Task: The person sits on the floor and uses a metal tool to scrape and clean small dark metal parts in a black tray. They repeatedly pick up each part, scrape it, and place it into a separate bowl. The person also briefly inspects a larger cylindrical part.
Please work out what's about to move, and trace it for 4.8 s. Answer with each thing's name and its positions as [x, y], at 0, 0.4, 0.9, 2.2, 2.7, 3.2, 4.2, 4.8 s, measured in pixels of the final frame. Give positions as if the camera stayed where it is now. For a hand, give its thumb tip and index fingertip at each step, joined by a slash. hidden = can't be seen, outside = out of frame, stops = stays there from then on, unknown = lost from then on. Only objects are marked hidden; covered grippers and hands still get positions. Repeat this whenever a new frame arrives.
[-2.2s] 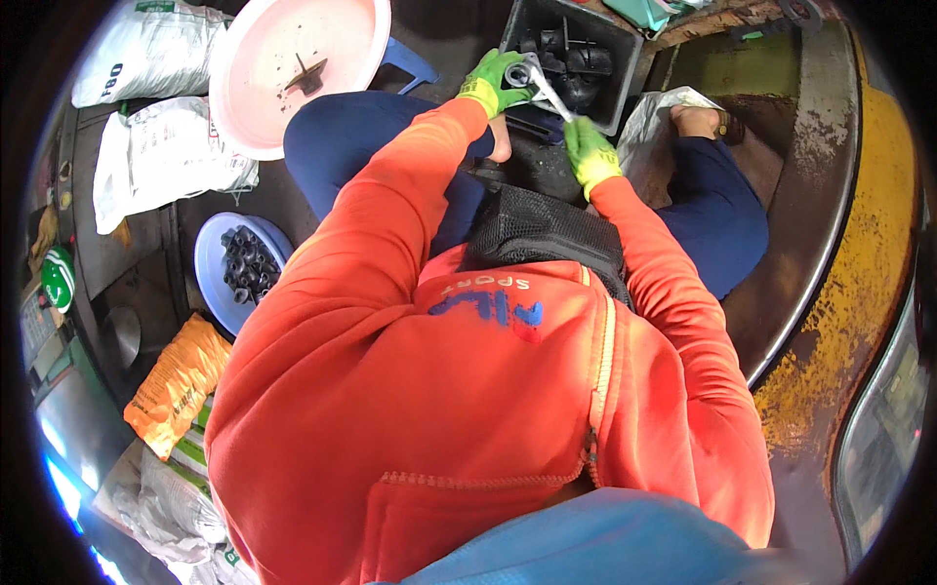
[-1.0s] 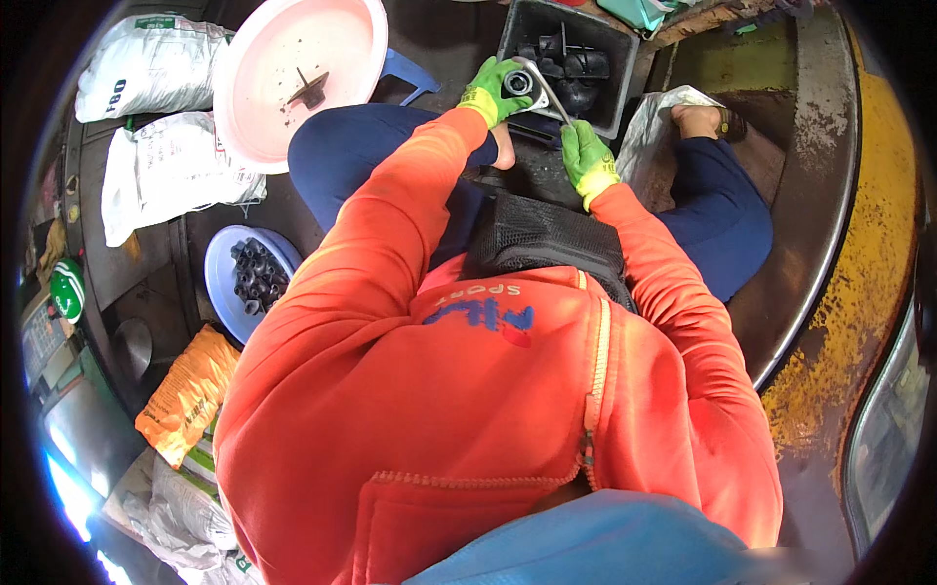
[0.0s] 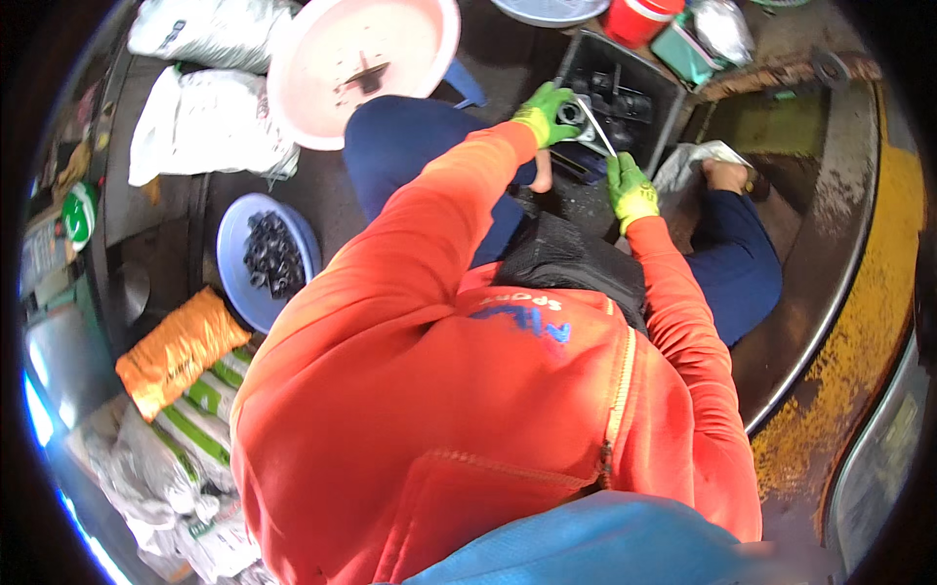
L-shaped metal tool: [599, 132] [686, 124] [746, 162] [646, 108] [607, 107] [595, 121] [598, 124] [601, 132]
dark square flanged part: [575, 116] [475, 11] outside stops
left hand: [574, 133]/[572, 98] [488, 8]/[484, 11] [570, 38]/[565, 29] [593, 121]/[584, 88] [578, 121]/[573, 97] [578, 126]/[573, 95] stops
right hand: [607, 164]/[614, 166] [677, 180]/[676, 171] [722, 196]/[702, 196] [631, 135]/[625, 136] [611, 155]/[612, 150] [604, 156]/[607, 158] [607, 161]/[610, 166] [607, 166]/[610, 170]

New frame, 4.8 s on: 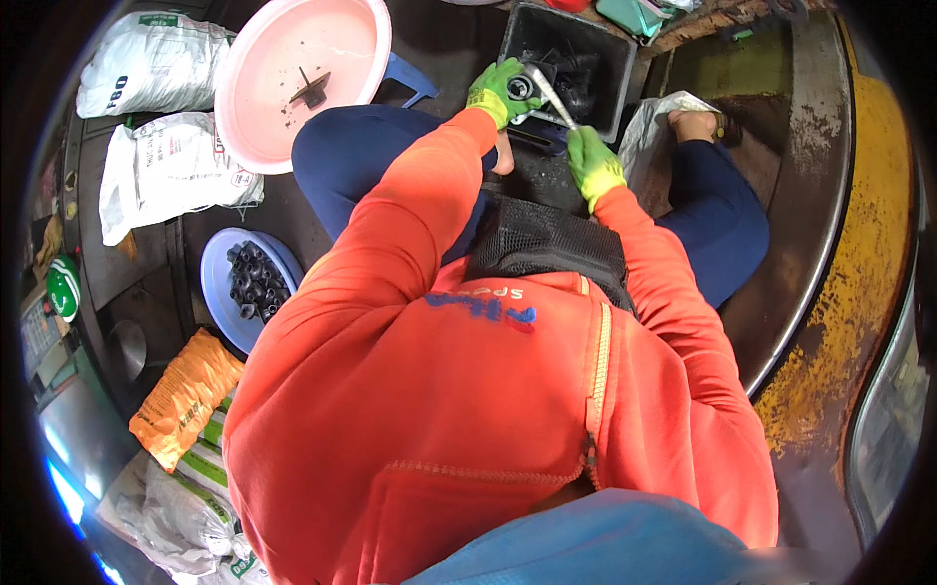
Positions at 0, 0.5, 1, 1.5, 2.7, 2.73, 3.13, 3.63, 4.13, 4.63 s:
L-shaped metal tool: [555, 101] [552, 101] [549, 113] [688, 81] [617, 72] [616, 66] [581, 66] [539, 94] stops
dark square flanged part: [523, 89] [523, 92] [524, 91] [500, 4] hidden hidden hidden hidden hidden hidden
dark square flanged part: hidden hidden hidden hidden [573, 73] [570, 66] [518, 71] [510, 84] stops
left hand: [534, 104]/[522, 67] [532, 104]/[521, 72] [533, 108]/[521, 70] [524, 4]/outside [572, 93]/[554, 40] [570, 90]/[556, 42] [527, 89]/[516, 54] [519, 100]/[508, 71] stops
right hand: [567, 135]/[572, 138] [565, 142]/[572, 147] [566, 139]/[574, 143] [676, 134]/[661, 135] [591, 92]/[597, 92] [584, 92]/[591, 93] [578, 106]/[574, 107] [557, 128]/[558, 126] [552, 127]/[559, 129] [563, 131]/[568, 138]

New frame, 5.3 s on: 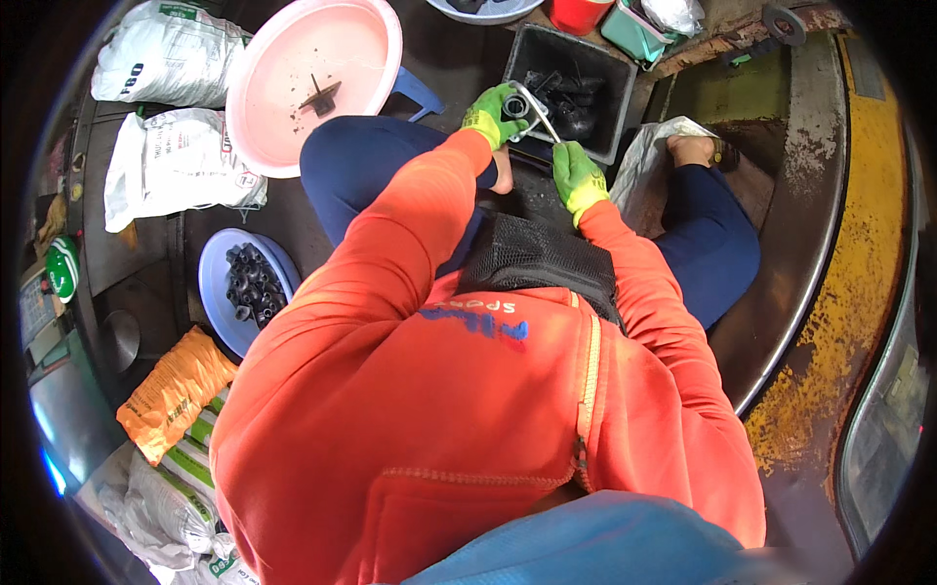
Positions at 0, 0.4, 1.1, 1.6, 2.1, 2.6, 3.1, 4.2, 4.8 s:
L-shaped metal tool: [543, 118] [600, 96] [691, 116] [665, 104] [536, 124] [550, 108] [548, 105] [538, 132] [538, 122]
dark square flanged part: [520, 108] [509, 68] hidden hidden hidden hidden hidden hidden hidden
dark square flanged part: hidden hidden hidden [546, 79] [513, 105] stops
left hand: [522, 123]/[512, 86] [520, 78]/[501, 59] [570, 136]/[565, 117] [550, 86]/[542, 69] [520, 121]/[507, 84] [519, 116]/[513, 92] [521, 119]/[512, 91] [525, 122]/[518, 95] [525, 126]/[517, 91]
right hand: [556, 153]/[562, 159] [608, 142]/[606, 145] [678, 160]/[659, 164] [657, 147]/[639, 155] [553, 150]/[560, 157] [563, 145]/[559, 141] [557, 144]/[558, 141] [556, 156]/[562, 160] [554, 152]/[560, 157]

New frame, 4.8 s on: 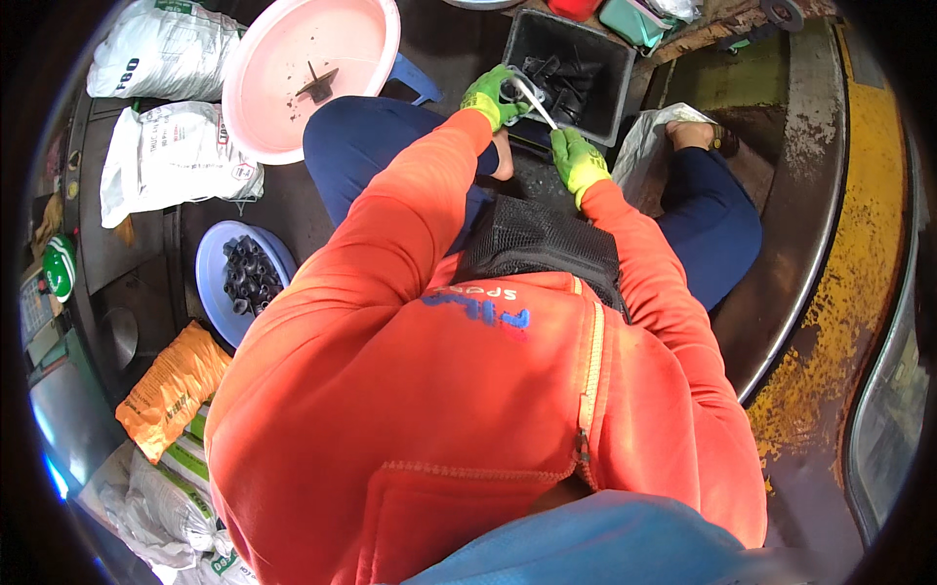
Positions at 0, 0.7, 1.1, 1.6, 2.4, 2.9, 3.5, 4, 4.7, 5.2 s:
L-shaped metal tool: [537, 105] [536, 111] [539, 116] [718, 85] [693, 87] [535, 105] [536, 97] [542, 110] [542, 104] [537, 112]
dark square flanged part: [517, 89] [515, 91] [516, 92] outside hidden hidden hidden hidden hidden hidden
dark square flanged part: hidden hidden hidden hidden [562, 62] [508, 93] [516, 89] stops
left hand: [524, 110]/[515, 76] [523, 111]/[516, 81] [521, 110]/[511, 77] outside [552, 69]/[548, 66] [480, 107]/[470, 88] [520, 111]/[510, 68] stops
right hand: [554, 135]/[560, 140] [553, 136]/[560, 144] [557, 138]/[564, 148] [707, 137]/[692, 138] [685, 132]/[670, 139] [553, 130]/[556, 139] [552, 126]/[558, 136] [562, 134]/[569, 142] [558, 133]/[564, 140] [556, 135]/[560, 143]

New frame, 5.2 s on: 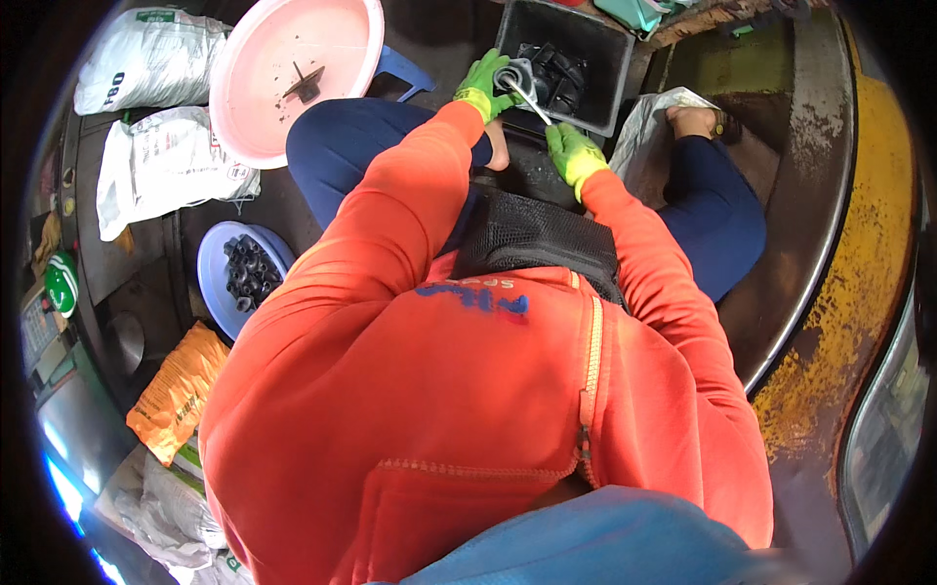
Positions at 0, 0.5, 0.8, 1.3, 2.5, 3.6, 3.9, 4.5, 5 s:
L-shaped metal tool: [530, 102] [531, 97] [530, 105] [530, 92] [712, 56] [750, 111] [747, 110] [748, 109] [725, 103]
dark square flanged part: [511, 80] [510, 79] [511, 80] [508, 79] outside outside outside outside outside
left hand: [515, 103]/[506, 59] [515, 101]/[504, 61] [516, 101]/[505, 59] [515, 99]/[504, 59] outside [530, 13]/outside outside [553, 26]/[550, 12] [557, 80]/[555, 80]
right hand: [551, 126]/[555, 133] [547, 126]/[555, 134] [547, 127]/[555, 137] [549, 120]/[555, 129] [703, 124]/[687, 113] [740, 153]/[715, 144] [737, 151]/[713, 143] [738, 152]/[714, 143] [722, 142]/[698, 139]

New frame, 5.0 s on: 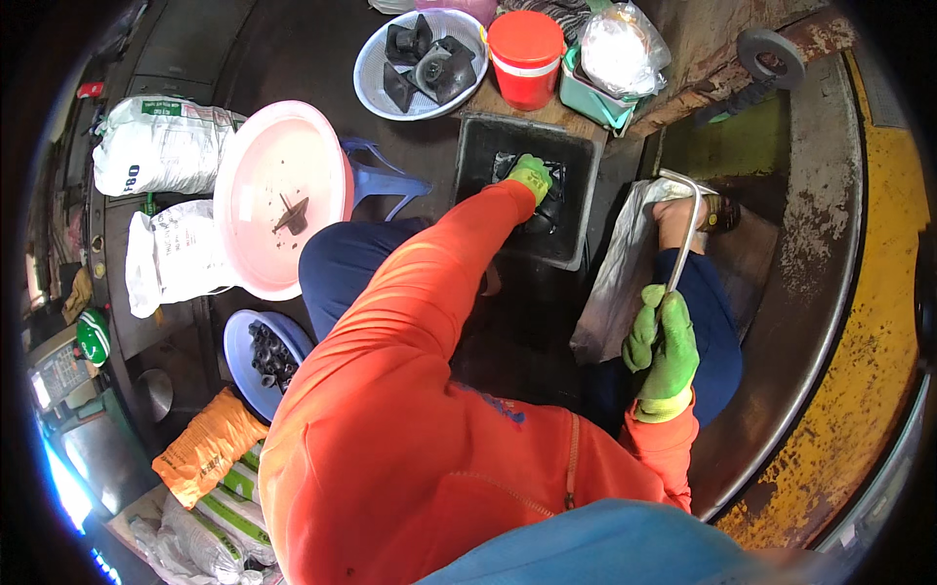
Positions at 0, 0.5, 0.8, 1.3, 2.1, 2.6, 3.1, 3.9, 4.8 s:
L-shaped metal tool: [687, 241] [602, 214] [495, 219] [491, 229] [506, 213] [498, 209] [495, 218] [490, 242] [497, 228]
dark square flanged part: hidden [503, 183] [478, 195] [481, 201] [481, 201] [481, 200] [480, 197] [482, 206] [482, 206]
left hand: [536, 188]/[535, 187] [475, 172]/[488, 169] [463, 214]/[467, 193] [492, 221]/[476, 180] [493, 217]/[474, 175] [494, 218]/[475, 171] [493, 212]/[477, 176] [494, 224]/[478, 183] [499, 223]/[486, 184]
right hand: [677, 296]/[649, 295] [606, 276]/[588, 267] [512, 253]/[516, 249] [507, 254]/[516, 252] [512, 256]/[516, 248] [509, 251]/[517, 249] [507, 250]/[519, 251] [510, 263]/[517, 261] [516, 258]/[525, 257]

